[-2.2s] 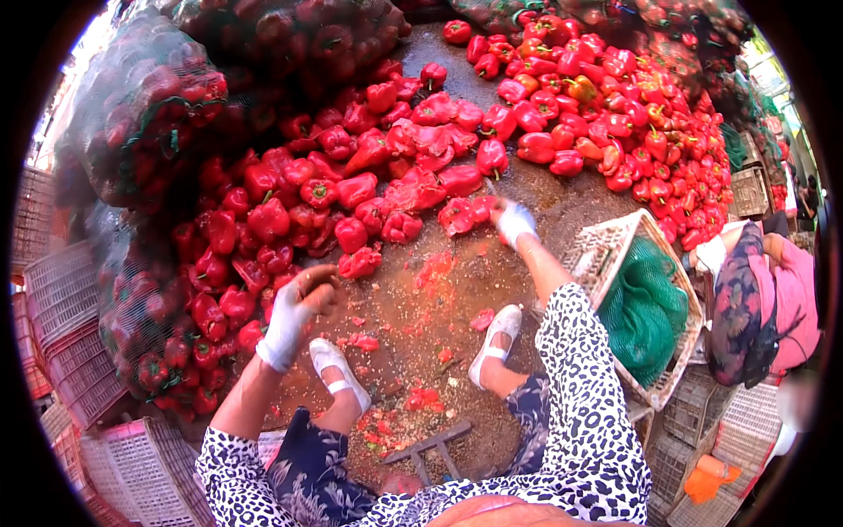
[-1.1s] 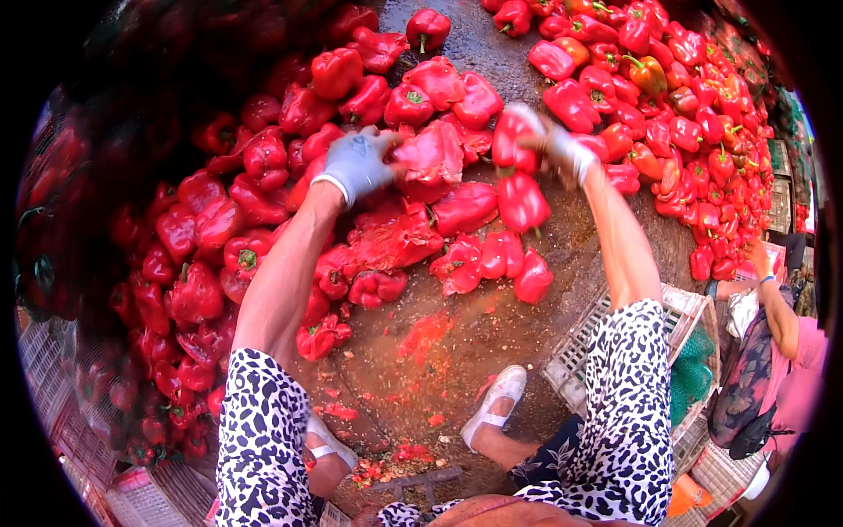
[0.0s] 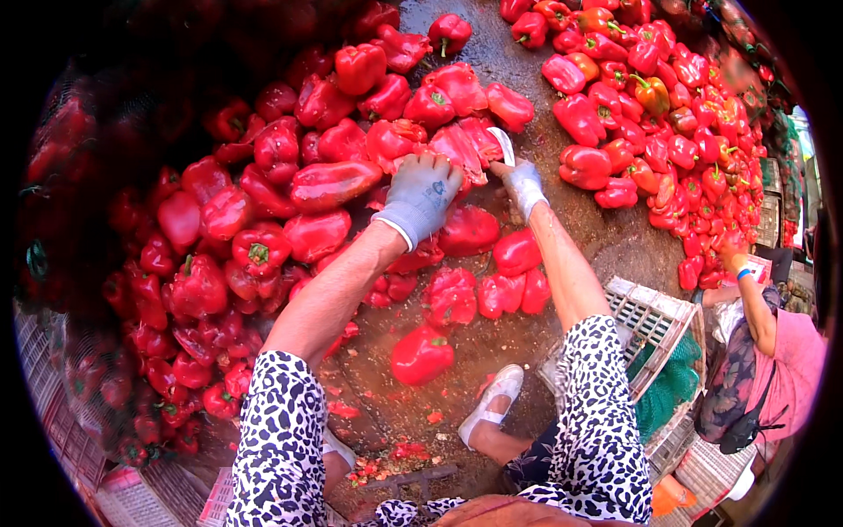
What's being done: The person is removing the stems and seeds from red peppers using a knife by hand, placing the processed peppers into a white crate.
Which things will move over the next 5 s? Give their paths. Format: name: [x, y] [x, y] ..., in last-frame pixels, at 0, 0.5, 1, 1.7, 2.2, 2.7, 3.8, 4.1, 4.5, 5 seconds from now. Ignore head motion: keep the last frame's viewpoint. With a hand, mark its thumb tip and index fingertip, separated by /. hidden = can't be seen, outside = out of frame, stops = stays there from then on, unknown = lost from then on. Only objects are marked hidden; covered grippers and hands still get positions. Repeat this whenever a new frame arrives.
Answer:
curved knife with wooden handle: [506, 155] [506, 148] [576, 478] outside [689, 518] [639, 496] [587, 483] [534, 470] [480, 514] [470, 515]
large blocky red pepper: [421, 356] [421, 356] [421, 356] [421, 356] [421, 356] [421, 356] [408, 336] [445, 431] [448, 518] [435, 526]
split red pepper: [481, 140] [485, 144] [484, 499] outside outside hidden hidden hidden hidden hidden
large crushed red pepper: [450, 155] [448, 177] stops
pepper stem and seed core: hidden hidden hidden outside [688, 511] hidden hidden hidden hidden hidden
left hand: [449, 205]/[456, 174] [438, 286]/[429, 262] [491, 461]/[443, 475] outside outside [216, 511]/[206, 502] [424, 353]/[393, 317] [465, 463]/[419, 417] outside outside
right hand: [491, 163]/[496, 168] [493, 165]/[498, 166] [526, 495]/[528, 480] outside [693, 515]/[689, 510] [627, 506]/[632, 491] [571, 493]/[578, 457] [530, 484]/[558, 450] [478, 519]/[509, 503] [475, 509]/[479, 512]

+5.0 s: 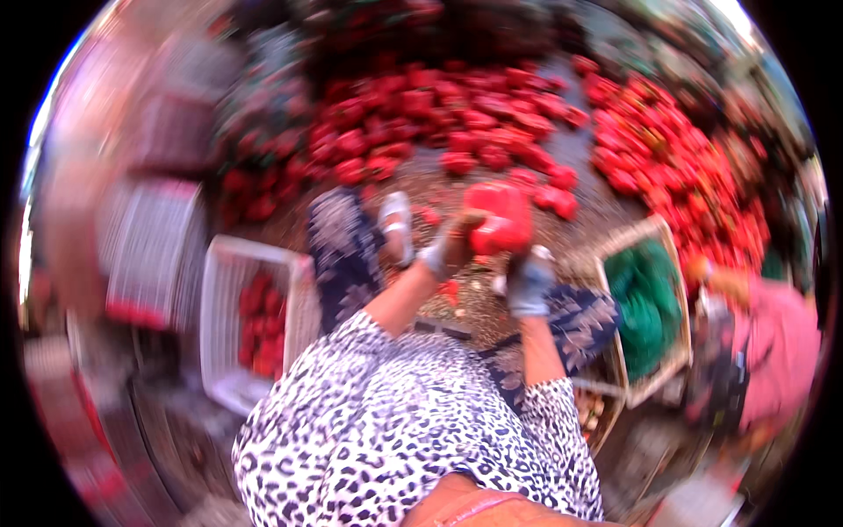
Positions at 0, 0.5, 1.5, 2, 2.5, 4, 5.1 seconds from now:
curved knife with wooden handle: [507, 270] [523, 235] [509, 292] [566, 223] [352, 233] [511, 205] [624, 264]
large blocky red pepper: [497, 219] [479, 264] [468, 263] [441, 241] [403, 264] [432, 227] hidden
cut red pepper half: hidden hidden [487, 275] [527, 235] [221, 328] hidden hidden
left hand: [479, 217]/[495, 209] [434, 261]/[474, 250] [456, 267]/[477, 231] [420, 232]/[460, 223] [390, 228]/[424, 220] [428, 222]/[439, 211] [418, 159]/[416, 152]
right hand: [516, 256]/[519, 252] [521, 224]/[517, 196] [487, 273]/[489, 232] [545, 219]/[544, 206] [343, 252]/[335, 202] [489, 191]/[494, 190] [623, 241]/[624, 233]

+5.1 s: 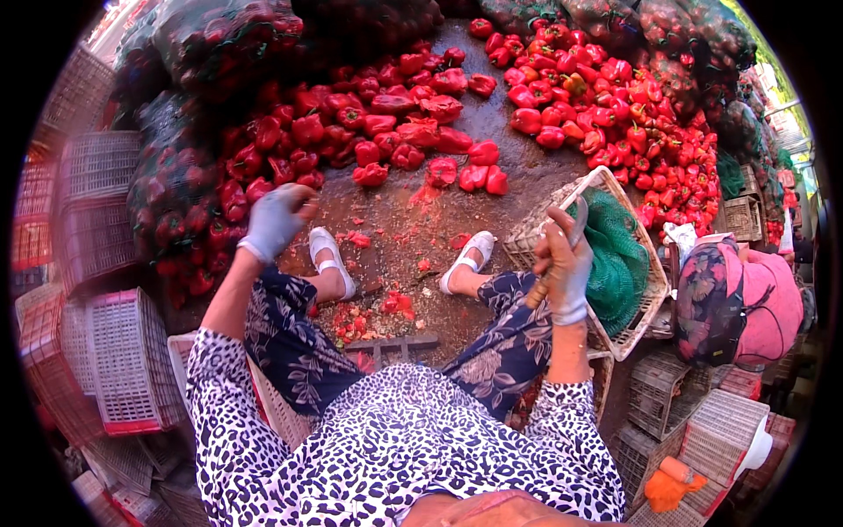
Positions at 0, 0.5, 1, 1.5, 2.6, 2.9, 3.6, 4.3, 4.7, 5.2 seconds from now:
curved knife with wooden handle: [564, 248] [541, 230] [550, 226] [534, 236] [435, 254] [440, 234] [612, 329] [516, 257] [482, 236] [473, 242]
elongated split red pepper: [450, 141] [450, 141] [460, 143] [446, 129] [418, 189] [408, 184] [169, 366] hidden hidden hidden
left hand: [312, 206]/[308, 198] [436, 167]/[434, 165] [450, 139]/[449, 140] [436, 138]/[439, 137] [403, 214]/[410, 199] [389, 203]/[397, 185] [174, 375]/[169, 366] [315, 195]/[309, 184] [372, 188]/[355, 172] [380, 194]/[371, 179]
right hand: [556, 225]/[556, 212] [528, 223]/[518, 218] [544, 226]/[530, 228] [521, 229]/[510, 229] [417, 214]/[420, 200] [422, 221]/[450, 178] [615, 302]/[639, 290] [502, 241]/[509, 219] [461, 243]/[464, 224] [454, 245]/[460, 232]

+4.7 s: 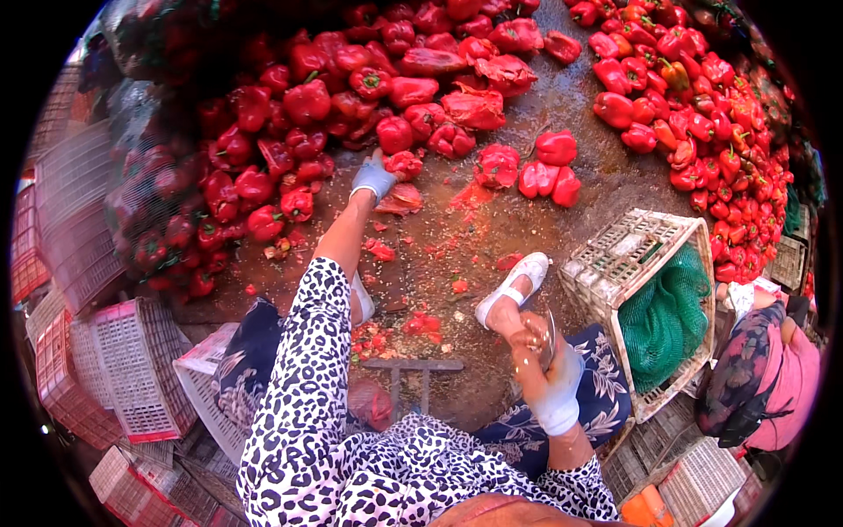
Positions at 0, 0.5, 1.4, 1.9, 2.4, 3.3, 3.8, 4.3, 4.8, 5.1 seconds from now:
curved knife with wooden handle: [548, 345] [531, 325] [497, 312] [497, 301] [475, 292] [613, 361] [627, 423] [622, 373] [548, 345] [525, 343]
crumpled red pepper: [402, 166] [412, 187] [452, 312] [434, 321] [447, 321] [190, 353] hidden hidden hidden hidden
pepper stem and seed core: hidden hidden hidden [428, 294] [455, 300] [609, 337] [620, 424] hidden hidden hidden
left hand: [402, 174]/[380, 148] [412, 199]/[399, 172] [446, 308]/[442, 271] [412, 290]/[426, 272] [434, 306]/[434, 274] [146, 339]/[151, 306] [184, 365]/[173, 350] [373, 229]/[368, 216] [397, 194]/[406, 182] [375, 199]/[379, 191]
right hand: [517, 349]/[528, 317] [506, 328]/[516, 301] [463, 310]/[477, 269] [464, 308]/[493, 267] [442, 313]/[450, 286] [627, 345]/[593, 346] [625, 425]/[639, 419] [605, 366]/[617, 341] [525, 346]/[543, 325] [512, 345]/[528, 328]

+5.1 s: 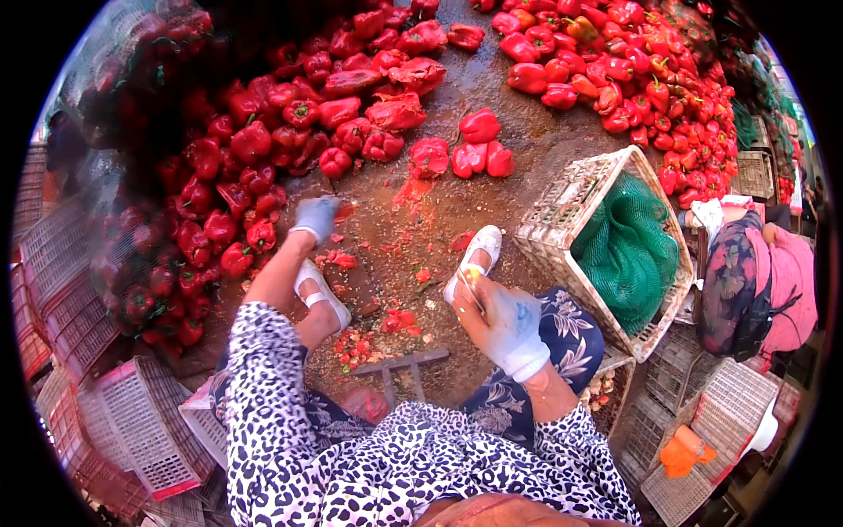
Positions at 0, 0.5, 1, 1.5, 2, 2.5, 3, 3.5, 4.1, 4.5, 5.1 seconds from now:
curved knife with wooden handle: [474, 296] [447, 286] [500, 217] [494, 169] [495, 176] [493, 203] [420, 199] [421, 208] [357, 268] [146, 406] [494, 444]
pale red pepper scrap: [341, 211] [186, 415] hidden hidden hidden hidden hidden hidden hidden hidden hidden
small red pepper: [499, 159] [499, 159] [499, 159] [489, 155] [487, 166] [446, 179] [409, 194] [416, 200] [321, 289] [146, 432] [259, 414]
small creased red pepper: [470, 159] [470, 159] [470, 159] [470, 159] [470, 159] [421, 184] [403, 215] [410, 218] hidden hidden hidden
left hand: [326, 217]/[328, 209] [190, 413]/[177, 408] [223, 348]/[198, 321] [352, 330]/[346, 300] [368, 329]/[361, 302] [350, 283]/[357, 273] [365, 307]/[368, 293] [372, 309]/[375, 295] [361, 287]/[286, 245] [182, 418]/[119, 419] [263, 404]/[247, 395]
right hand: [462, 302]/[472, 282] [440, 301]/[453, 287] [482, 211]/[487, 211] [485, 165]/[509, 154] [492, 171]/[498, 164] [474, 188]/[481, 180] [410, 205]/[425, 196] [414, 218]/[421, 212] [322, 275]/[327, 269] [146, 430]/[143, 411] [212, 459]/[201, 455]

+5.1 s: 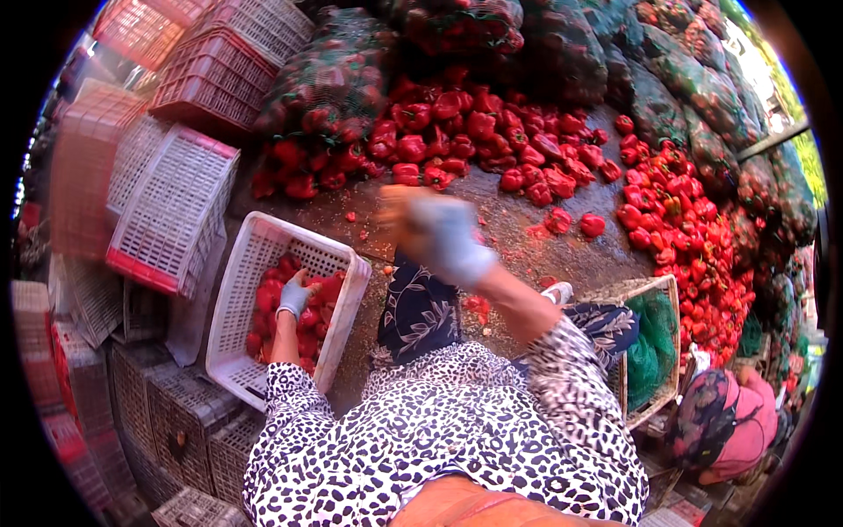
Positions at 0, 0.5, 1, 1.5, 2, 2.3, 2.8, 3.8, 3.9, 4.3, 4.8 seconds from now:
curved knife with wooden handle: [570, 370] [605, 449] [636, 288] [587, 220] [592, 206] [587, 217] [576, 223] [332, 276] [331, 278] [304, 257] [348, 255]
large crushed red pepper: [580, 171] [580, 171] [580, 171] [580, 171] [577, 180] [582, 183] [573, 177] [249, 261] [248, 266] [251, 282] [246, 285]
left hand: [320, 283]/[307, 268] [367, 226]/[362, 210] [425, 200]/[425, 186] [493, 201]/[493, 192] [487, 165]/[508, 182] [489, 173]/[507, 191] [506, 185]/[514, 195] [266, 276]/[268, 267] [261, 282]/[263, 274] [249, 291]/[242, 285] [250, 289]/[243, 287]
right hand: [403, 214]/[403, 201] [607, 436]/[619, 436] [631, 268]/[632, 267] [584, 197]/[584, 206] [584, 187]/[584, 193] [585, 194]/[585, 196] [576, 201]/[576, 198] [282, 281]/[278, 263] [281, 288]/[276, 269] [275, 268]/[276, 241] [308, 221]/[307, 216]

